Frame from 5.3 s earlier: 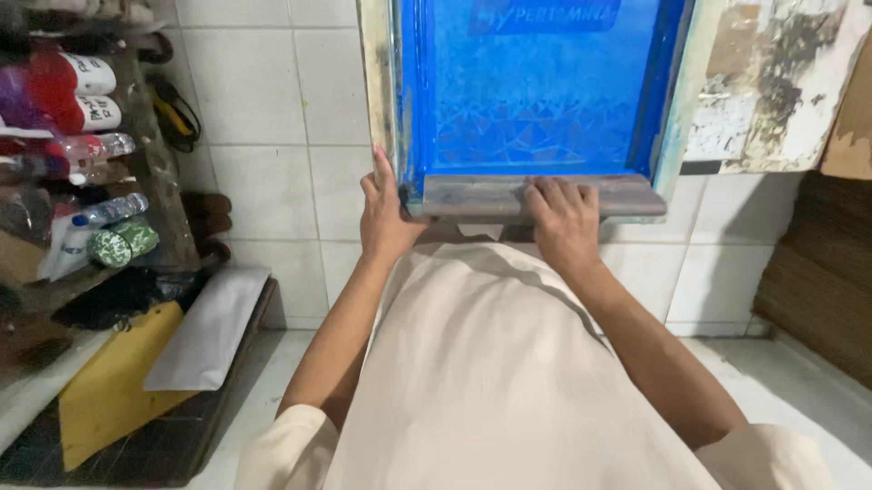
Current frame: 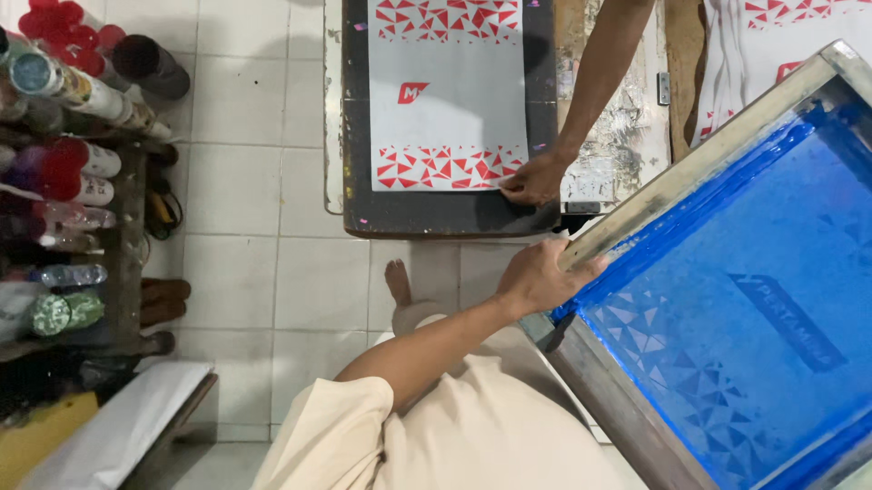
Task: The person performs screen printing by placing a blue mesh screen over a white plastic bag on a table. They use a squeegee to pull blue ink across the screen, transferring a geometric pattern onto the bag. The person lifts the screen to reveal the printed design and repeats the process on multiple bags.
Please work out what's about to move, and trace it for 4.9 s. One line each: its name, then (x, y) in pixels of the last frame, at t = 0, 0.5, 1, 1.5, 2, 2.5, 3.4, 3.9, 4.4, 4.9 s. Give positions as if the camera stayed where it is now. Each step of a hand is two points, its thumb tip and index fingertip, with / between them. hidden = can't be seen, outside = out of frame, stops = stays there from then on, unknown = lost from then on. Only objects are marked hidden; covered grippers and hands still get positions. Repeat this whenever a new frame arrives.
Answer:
wooden frame with blue mesh screen: (756, 306) (696, 199) (642, 140) (443, 93) (449, 99) (448, 95) (446, 91) (447, 96) stops
wooden squeegee: (627, 408) (523, 293) (542, 286) (451, 199) (451, 196) (448, 194) (444, 185) stops
left hand: (606, 270)/(572, 278) (539, 196)/(521, 210) (439, 155)/(447, 165) (318, 178)/(321, 200) (326, 181)/(334, 198) (325, 176)/(330, 196) (330, 165)/(328, 188) stops

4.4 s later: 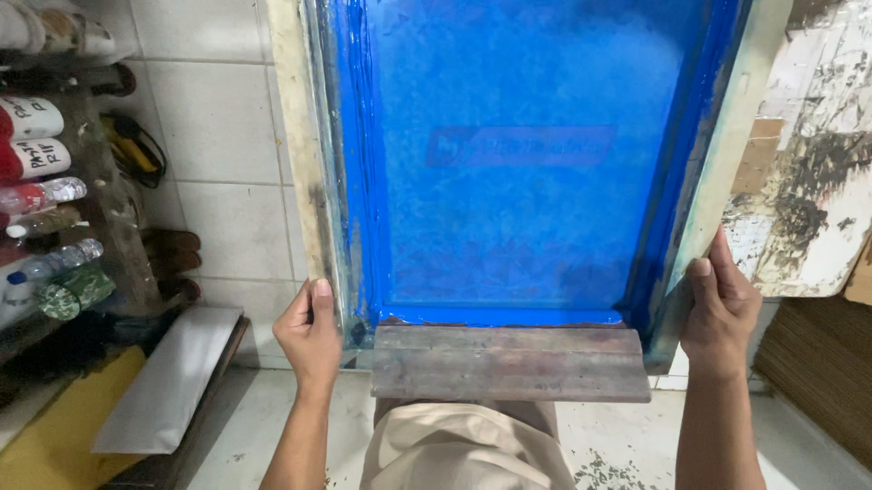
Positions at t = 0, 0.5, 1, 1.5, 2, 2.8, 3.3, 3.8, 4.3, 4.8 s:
wooden frame with blue mesh screen: (518, 143) (516, 145) (518, 138) (520, 136) (523, 127) (516, 123) (503, 121) (513, 159) (518, 142) (521, 124)
wooden squeegee: (510, 362) (509, 362) (503, 364) (502, 362) (505, 361) (517, 361) (513, 388) (529, 337) (528, 336) outside
left hand: (321, 292)/(327, 326) (322, 292)/(324, 329) (322, 291)/(325, 326) (321, 290)/(323, 327) (318, 291)/(323, 326) (321, 290)/(328, 325) (324, 293)/(334, 295) (330, 289)/(328, 288) (334, 282)/(330, 276) (332, 291)/(336, 284)
right hand: (703, 272)/(717, 235) (702, 268)/(718, 235) (704, 271)/(725, 240) (705, 267)/(727, 240) (704, 267)/(720, 239) (706, 265)/(715, 236) (622, 375)/(643, 366) (512, 348)/(517, 348) (519, 339)/(523, 346) outside

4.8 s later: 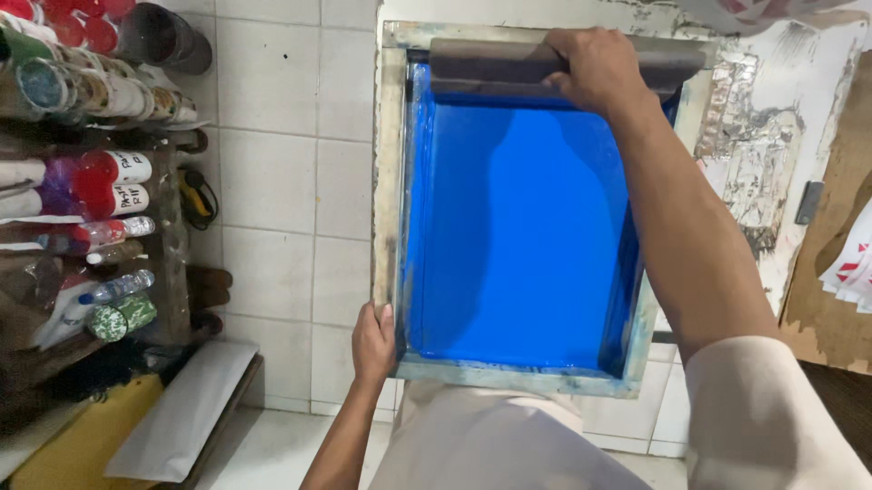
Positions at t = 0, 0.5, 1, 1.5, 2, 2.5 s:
wooden frame with blue mesh screen: (527, 211) (529, 209) (533, 216) (522, 233) (521, 221) (546, 235)
wooden squeegee: (568, 65) (558, 117) (557, 165) (529, 350) (515, 391) (545, 419)
left hand: (388, 317)/(387, 314) (389, 317)/(384, 316) (391, 314)/(383, 309) (389, 312)/(383, 312) (385, 311)/(380, 315) (390, 372)/(386, 367)
right hand: (546, 89)/(554, 67) (561, 130)/(543, 126) (558, 177)/(549, 173) (525, 358)/(513, 347) (533, 396)/(546, 369) (674, 315)/(664, 283)

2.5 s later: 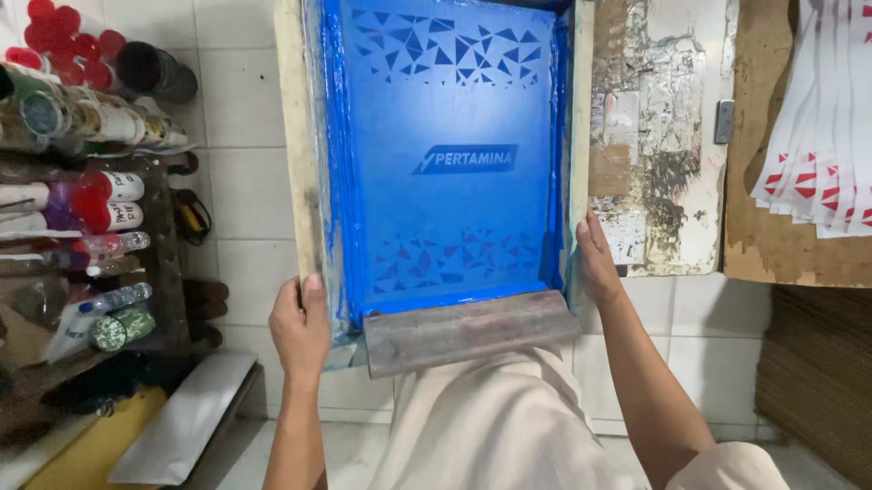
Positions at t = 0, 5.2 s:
wooden frame with blue mesh screen: (447, 157) (686, 438)
wooden squeegee: (470, 333) outside
left hand: (312, 290)/(315, 294) (510, 380)/(512, 353)
right hand: (584, 223)/(580, 202) outside

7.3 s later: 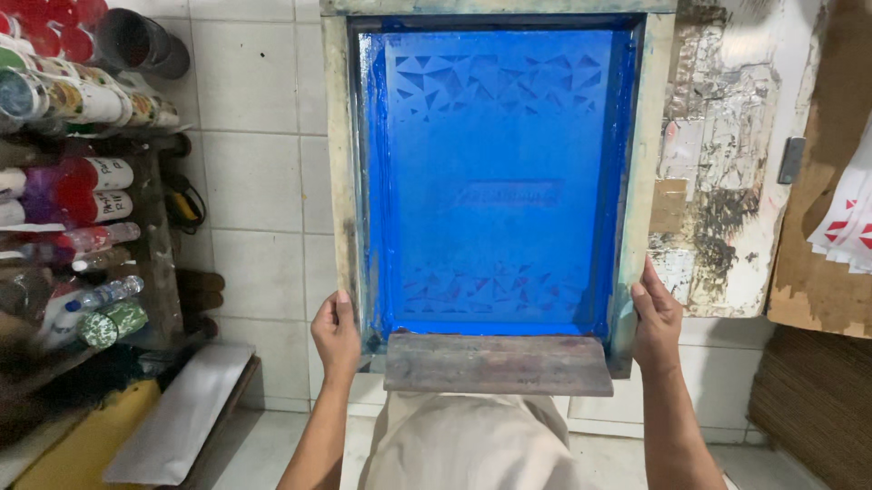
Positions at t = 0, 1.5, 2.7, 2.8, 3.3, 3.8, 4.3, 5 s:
wooden frame with blue mesh screen: (496, 180) (492, 192) (489, 197) (490, 200) (492, 217) (493, 226) (491, 222) (491, 196)
wooden squeegee: (497, 365) (487, 350) (483, 347) (484, 347) (491, 351) (493, 349) (492, 346) (483, 350)
left hand: (342, 308)/(354, 308) (342, 292)/(345, 320) stops
right hand: (637, 293)/(649, 263) (627, 285)/(635, 257) (624, 286)/(633, 259) (622, 285)/(628, 254) (633, 289)/(646, 266) (627, 284)/(637, 258) (624, 283)/(634, 253) (633, 290)/(647, 270)

